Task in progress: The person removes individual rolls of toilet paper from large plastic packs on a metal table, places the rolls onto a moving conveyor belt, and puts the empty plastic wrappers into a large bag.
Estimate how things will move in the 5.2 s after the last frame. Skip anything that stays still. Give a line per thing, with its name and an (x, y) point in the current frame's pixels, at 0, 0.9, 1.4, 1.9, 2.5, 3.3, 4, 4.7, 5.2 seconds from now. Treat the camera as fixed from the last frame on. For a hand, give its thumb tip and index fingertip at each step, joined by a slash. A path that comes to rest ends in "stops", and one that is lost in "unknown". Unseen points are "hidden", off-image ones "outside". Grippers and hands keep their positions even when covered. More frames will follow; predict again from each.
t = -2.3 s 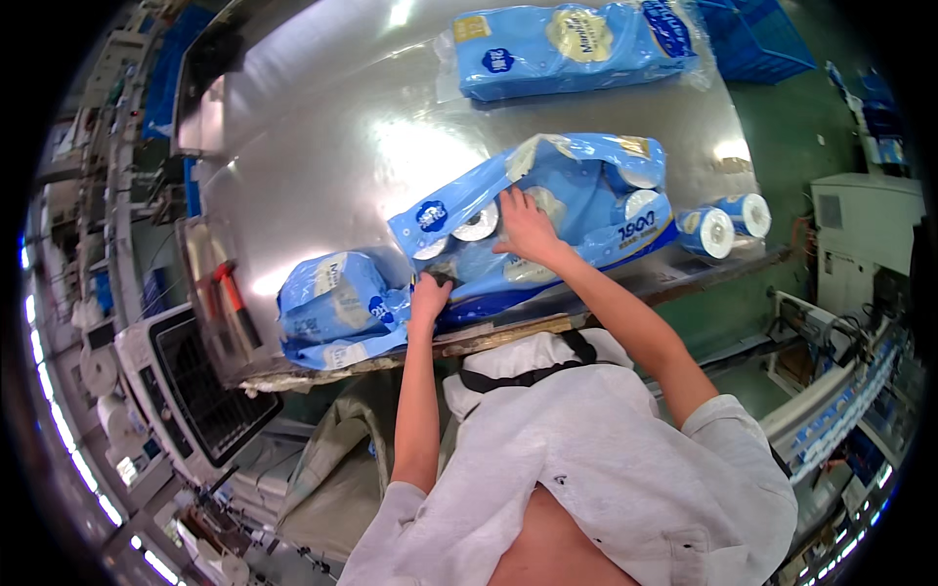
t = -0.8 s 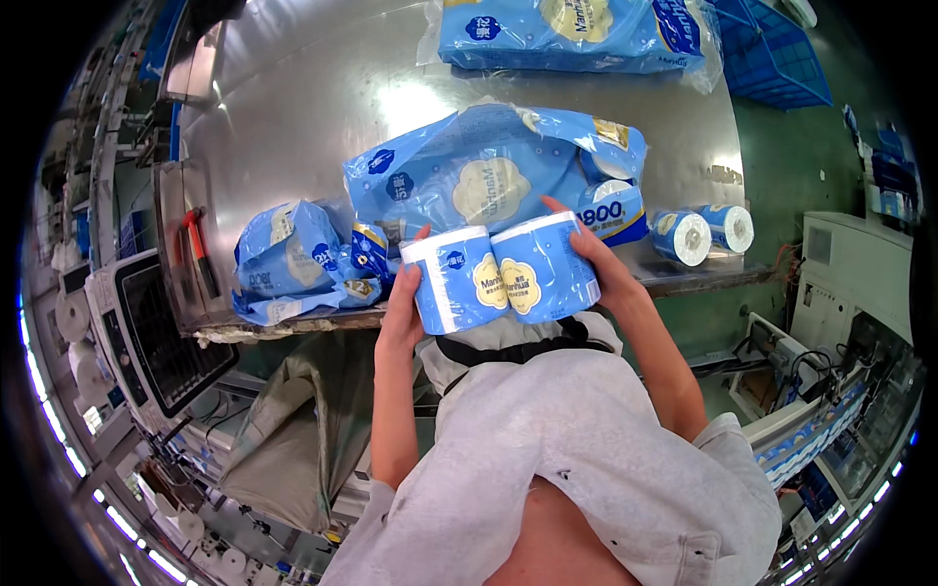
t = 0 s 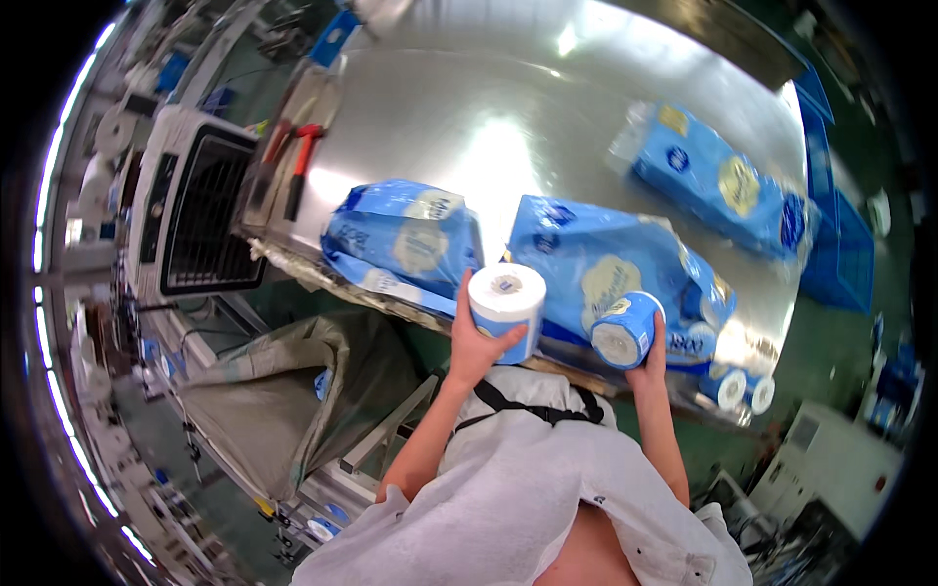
large opened blue plastic pack: (616, 278) (616, 278) (609, 279) (613, 283) (621, 291) (647, 274) stops
blue-wrapped toilet paper roll: (627, 330) (250, 62) hidden hidden hidden hidden hidden hidden hidden
blue-wrapped toilet paper roll: (694, 333) (694, 333) (694, 333) (689, 338) (675, 338) (642, 345) (647, 360) (634, 348) (630, 344)
left hand: (521, 326)/(470, 274) (245, 104)/(267, 89) (552, 336)/(572, 307) (560, 344)/(565, 328) (611, 361)/(599, 354) (623, 375)/(637, 312) (615, 408)/(639, 307) (617, 389)/(626, 290) (600, 372)/(586, 288)
right hand: (656, 309)/(633, 304) (572, 302)/(572, 293) (585, 336)/(594, 320) (665, 333)/(683, 322) (662, 361)/(701, 327) (626, 368)/(666, 326) (626, 405)/(669, 324) (614, 405)/(649, 323) (620, 399)/(668, 314)

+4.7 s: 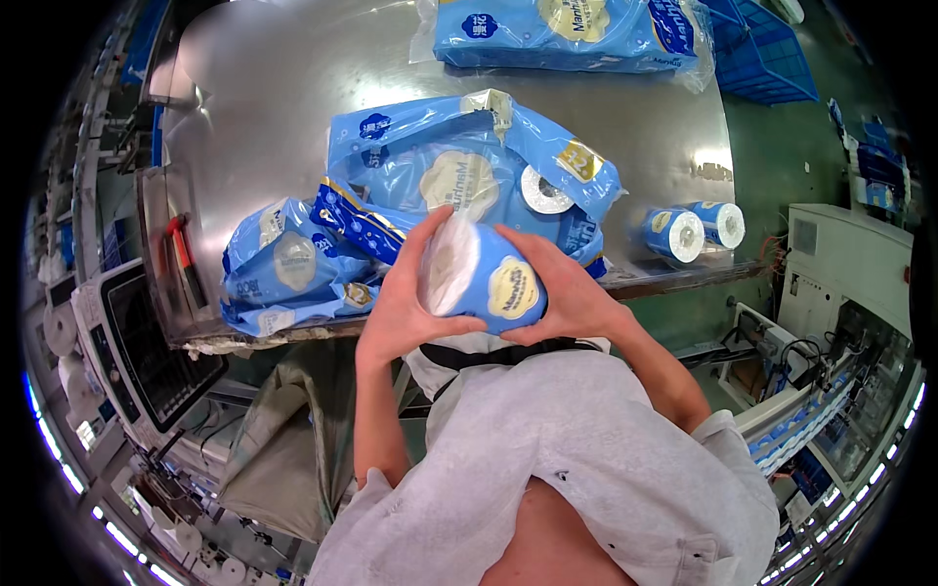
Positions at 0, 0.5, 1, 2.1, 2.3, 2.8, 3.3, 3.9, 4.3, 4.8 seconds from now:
large opened blue plastic pack: (462, 176) (462, 176) (462, 176) (452, 193) (440, 181) (467, 187) (434, 167) (414, 170) (379, 231) (352, 363)
crumpled empty blue wrapper: (293, 270) (293, 270) (293, 270) (293, 270) (293, 270) (293, 270) (293, 270) (308, 267) (281, 288) (359, 429)
blue-wrapped toilet paper roll: (484, 274) (471, 274) (504, 280) (655, 191) stops
blue-wrapped toilet paper roll: (545, 190) (545, 190) (545, 190) (547, 183) (518, 208) (404, 262) (76, 185) hidden hidden hidden
left hand: (487, 330)/(444, 212) (447, 325)/(420, 228) (503, 336)/(450, 231) (490, 270)/(485, 242) (483, 262)/(454, 215) (360, 265)/(385, 254) (141, 180)/(141, 169) (390, 246)/(382, 234) (356, 297)/(355, 279) (288, 380)/(267, 340)
right hand: (509, 340)/(501, 229) (496, 340)/(517, 207) (532, 333)/(537, 223) (565, 214)/(545, 153) (549, 243)/(542, 167) (520, 285)/(529, 257) (470, 261)/(472, 250) (384, 265)/(390, 251) (359, 393)/(336, 348) (378, 402)/(344, 352)

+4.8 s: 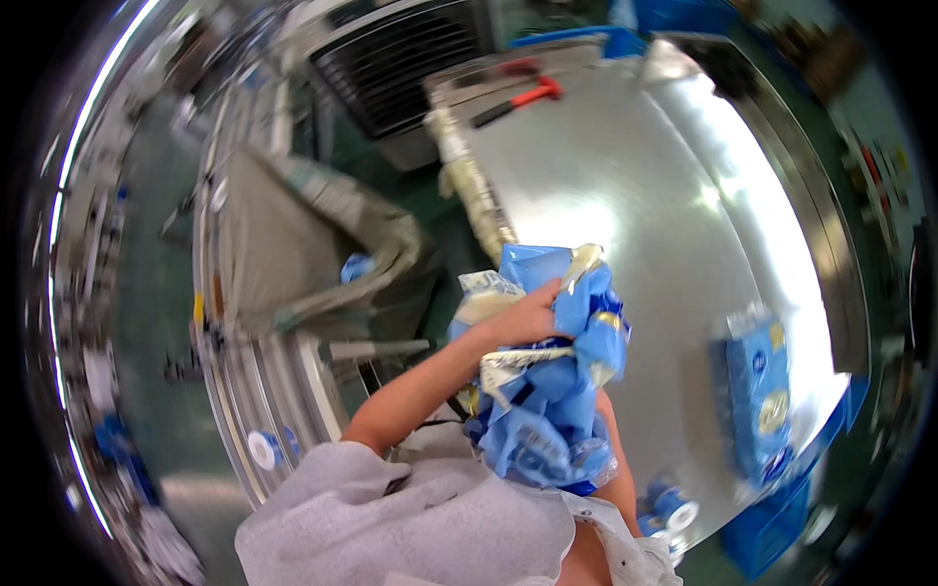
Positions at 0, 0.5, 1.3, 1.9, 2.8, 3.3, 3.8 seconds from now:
large opened blue plastic pack: (557, 366) (491, 224) (360, 255) hidden hidden hidden hidden
crumpled empty blue wrapper: (520, 403) (453, 255) (353, 259) hidden hidden hidden hidden
blue-wrapped toilet paper roll: (671, 505) (671, 505) (671, 505) (671, 505) (671, 505) (680, 469) (685, 477)
blue-wrapped toilet paper roll: (663, 544) (663, 544) (663, 544) (663, 544) (663, 544) (638, 486) (619, 433)
blue-wrapped toilet paper roll: hidden hidden hidden hidden (675, 559) (667, 506) (660, 494)
left hand: (579, 331)/(584, 284) (406, 264)/(445, 258) (354, 264)/(339, 260) (391, 303)/(388, 302) (588, 380)/(596, 377) (630, 441)/(659, 446) (596, 427)/(637, 417)
right hand: (535, 404)/(543, 344) (493, 272)/(497, 252) (517, 248)/(532, 217) (508, 265)/(527, 249) (662, 540)/(676, 549) (647, 474)/(664, 492) (650, 447)/(665, 473)

